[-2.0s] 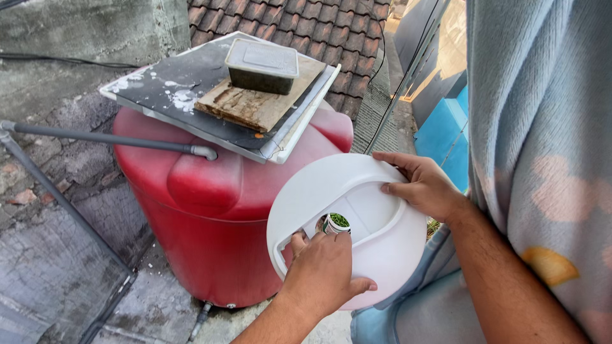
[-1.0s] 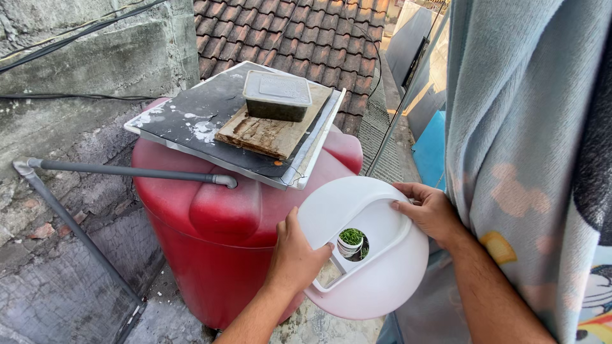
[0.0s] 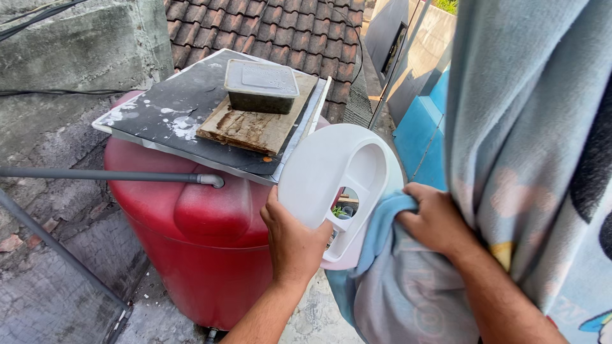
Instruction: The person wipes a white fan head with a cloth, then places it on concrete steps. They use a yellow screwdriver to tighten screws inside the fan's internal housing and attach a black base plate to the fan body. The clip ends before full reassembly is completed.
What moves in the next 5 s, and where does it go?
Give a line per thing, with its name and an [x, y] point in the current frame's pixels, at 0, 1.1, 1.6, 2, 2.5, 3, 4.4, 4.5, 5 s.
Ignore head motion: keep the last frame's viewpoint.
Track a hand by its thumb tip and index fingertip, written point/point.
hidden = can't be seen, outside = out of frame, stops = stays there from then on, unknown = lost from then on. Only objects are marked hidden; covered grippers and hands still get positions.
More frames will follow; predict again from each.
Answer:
round white plastic fan base: [339, 194] outside outside hidden hidden hidden hidden hidden outside
light blue cartoon-print blanket: [512, 191] hidden hidden hidden hidden hidden hidden hidden outside
left hand: [328, 223]/[276, 189] outside unknown
right hand: [398, 213]/[401, 198] [191, 303]/[195, 273] outside unknown

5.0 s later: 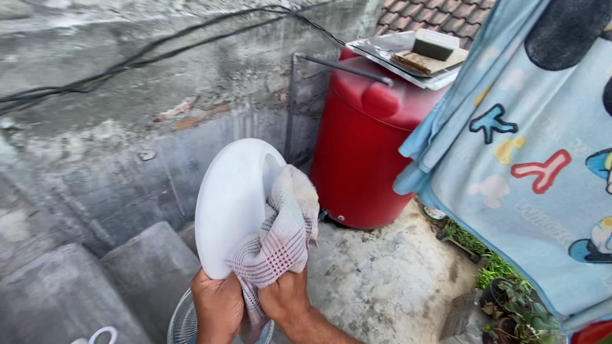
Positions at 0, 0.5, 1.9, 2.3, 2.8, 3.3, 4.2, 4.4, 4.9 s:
round white plastic fan base: [241, 205] [371, 138] [339, 34] [371, 63] [375, 81] stops
checked wiping cloth: [280, 239] [393, 176] [378, 13] [374, 40] [421, 60] [419, 67] [421, 60] [422, 61] [412, 47]
left hand: [240, 260]/[243, 251] [368, 170]/[365, 173] [329, 61]/[327, 53] [347, 76]/[352, 73] [361, 79]/[360, 83] [384, 67]/[384, 45] [381, 67]/[390, 49] [386, 59]/[389, 47] [383, 61]/[387, 49]
right hand: [253, 257]/[262, 230] [383, 178]/[380, 176] [361, 52]/[361, 36] [366, 69]/[375, 58] [440, 61]/[451, 54] [414, 83]/[418, 81] [412, 75]/[419, 71] [414, 72]/[419, 70] [390, 78]/[400, 70]

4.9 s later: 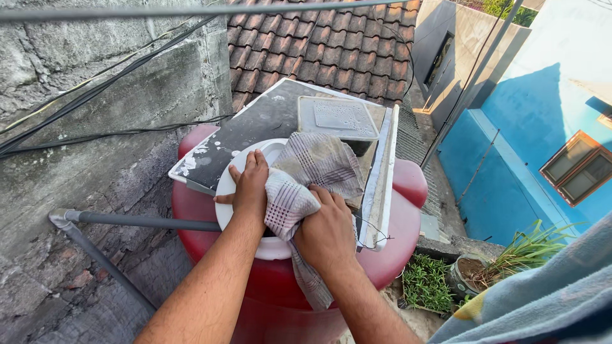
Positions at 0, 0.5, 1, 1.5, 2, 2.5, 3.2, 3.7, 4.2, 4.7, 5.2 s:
round white plastic fan base: [270, 199] [270, 198] [270, 196] [272, 191] [268, 186] [244, 202] outside outside hidden hidden hidden
checked wiping cloth: [311, 186] [304, 178] [302, 177] [299, 177] [297, 175] [293, 175] [239, 250] outside outside hidden hidden
left hand: [264, 169]/[258, 148] [272, 182]/[255, 148] [274, 172]/[255, 145] [274, 171]/[254, 143] [260, 168]/[195, 159] [246, 192]/[177, 175] outside outside unknown
right hand: [297, 214]/[302, 194] [299, 186]/[302, 174] [298, 185]/[302, 176] [282, 208]/[300, 184] [286, 199]/[300, 182] [279, 215]/[292, 180] [223, 338]/[234, 273] outside unknown

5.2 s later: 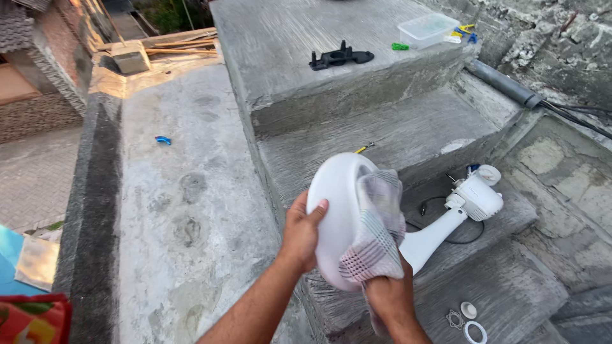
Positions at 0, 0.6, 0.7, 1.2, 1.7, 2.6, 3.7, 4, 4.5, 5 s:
round white plastic fan base: [346, 220] [416, 187] [439, 188] [521, 301] outside [521, 308] [514, 303] stops
checked wiping cloth: [375, 229] [520, 329] outside outside outside outside outside outside outside [381, 343]
white fan body with motor: [443, 226] [443, 226] [443, 226] [443, 226] [443, 226] [443, 226] [443, 226] [443, 226] [444, 242] [442, 240]
left hand: [326, 203]/[328, 192] [390, 151]/[395, 154] [409, 155]/[415, 158] [496, 268]/[500, 272] outside/[474, 341] [470, 299]/[478, 281] [465, 299]/[476, 279] [480, 306]/[490, 280] [384, 261]/[391, 241] [385, 263]/[379, 250]
right hand: [366, 258]/[374, 240] [526, 295]/[539, 292] [513, 342]/[527, 343] outside outside [506, 323]/[501, 329] outside outside outside [404, 331]/[403, 332]

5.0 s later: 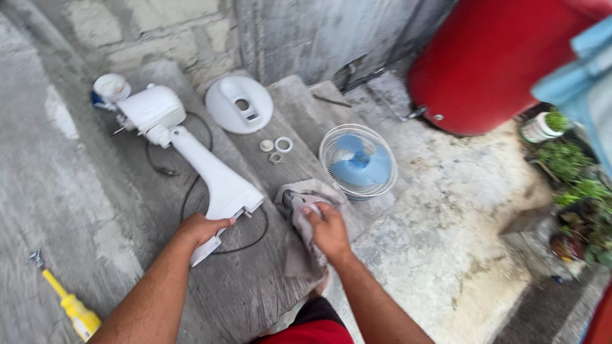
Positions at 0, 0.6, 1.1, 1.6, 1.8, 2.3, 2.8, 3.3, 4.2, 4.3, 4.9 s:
checked wiping cloth: [306, 222] [284, 229] [273, 224] [272, 227] [269, 227] [269, 225] [266, 224] [267, 225] [272, 219] [273, 219] [253, 237]
white fan body with motor: [198, 161] [196, 142] stops
left hand: [233, 224]/[214, 229] [205, 187]/[214, 196] [185, 191]/[202, 194] [186, 194]/[202, 196] [184, 192]/[202, 195] [186, 194]/[203, 198] [178, 192]/[199, 194] [181, 195]/[200, 197] [182, 193]/[200, 195] [183, 192]/[200, 195] [177, 192]/[199, 195]
right hand: [306, 211]/[304, 210] [239, 248]/[235, 239] [189, 253]/[196, 223] [195, 246]/[190, 226] [194, 254]/[188, 234] [186, 254]/[186, 235] [196, 255]/[181, 238] [191, 254]/[179, 236] [199, 244]/[196, 222] [199, 241]/[197, 218] [240, 218]/[231, 203]

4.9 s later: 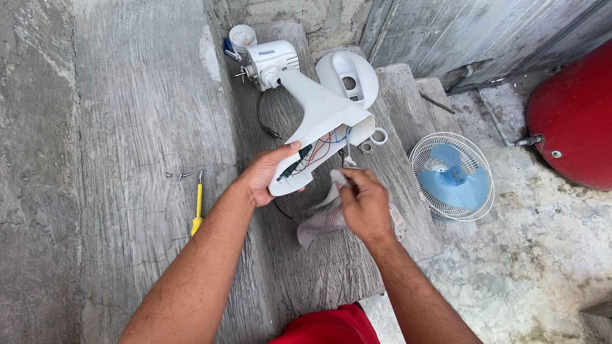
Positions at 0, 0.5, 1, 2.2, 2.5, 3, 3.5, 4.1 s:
checked wiping cloth: [333, 212] [334, 218] [332, 219] [350, 186] [339, 189] [351, 190] [352, 197] [326, 207]
left hand: [294, 144]/[306, 154] [295, 145]/[305, 155] [297, 148]/[304, 158] [296, 147]/[306, 157] [300, 150]/[307, 161] [303, 154]/[305, 167] [303, 156]/[303, 169] [290, 147]/[301, 155]
right hand: [344, 188]/[338, 171] [335, 187]/[341, 143] [336, 190]/[333, 149] [370, 142]/[380, 135] [349, 164]/[362, 135] [368, 171]/[349, 152] [370, 176]/[356, 152] [337, 193]/[332, 165]

